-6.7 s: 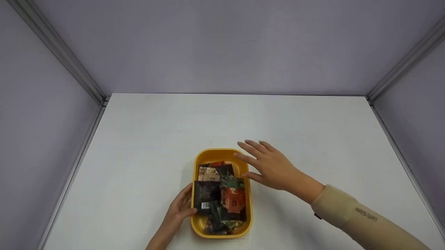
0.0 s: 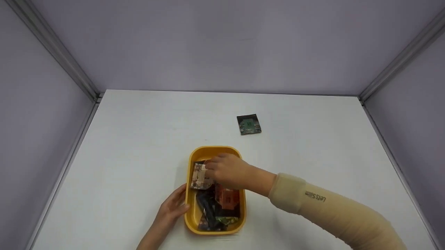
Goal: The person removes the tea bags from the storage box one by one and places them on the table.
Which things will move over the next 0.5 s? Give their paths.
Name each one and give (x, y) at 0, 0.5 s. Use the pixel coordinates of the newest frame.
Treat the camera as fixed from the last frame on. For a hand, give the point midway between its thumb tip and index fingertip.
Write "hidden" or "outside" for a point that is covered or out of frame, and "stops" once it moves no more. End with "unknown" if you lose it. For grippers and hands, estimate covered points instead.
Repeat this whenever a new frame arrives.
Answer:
right hand: (211, 176) (216, 199)

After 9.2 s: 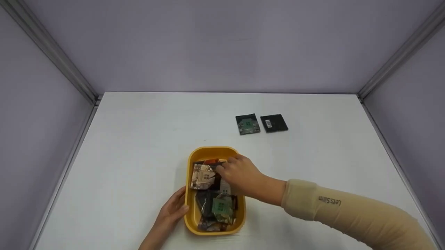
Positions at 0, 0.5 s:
dark green tea bag packet: (224, 173) (234, 155)
right hand: (224, 173) (241, 152)

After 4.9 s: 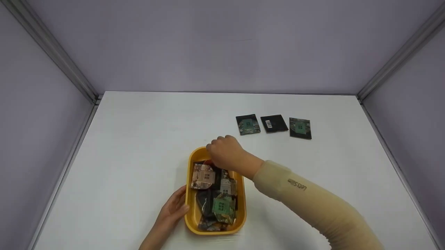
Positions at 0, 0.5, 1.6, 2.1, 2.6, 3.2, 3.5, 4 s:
beige tea bag packet: (203, 176) (203, 176) hidden hidden hidden (208, 165) (223, 162) (256, 146)
right hand: (213, 152) (206, 171) (201, 179) (200, 167) (203, 162) (212, 164) (224, 160) (256, 145)

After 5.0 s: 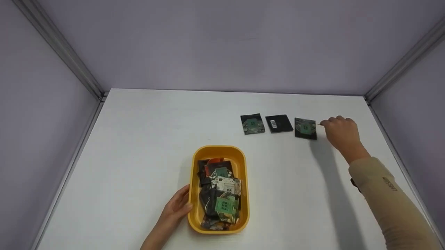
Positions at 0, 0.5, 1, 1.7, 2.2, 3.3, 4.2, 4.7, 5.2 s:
beige tea bag packet: (322, 125) (327, 129) stops
right hand: (323, 123) (330, 130) (322, 135) (326, 134) (318, 135) (270, 148) (231, 194) (218, 208) (215, 209)

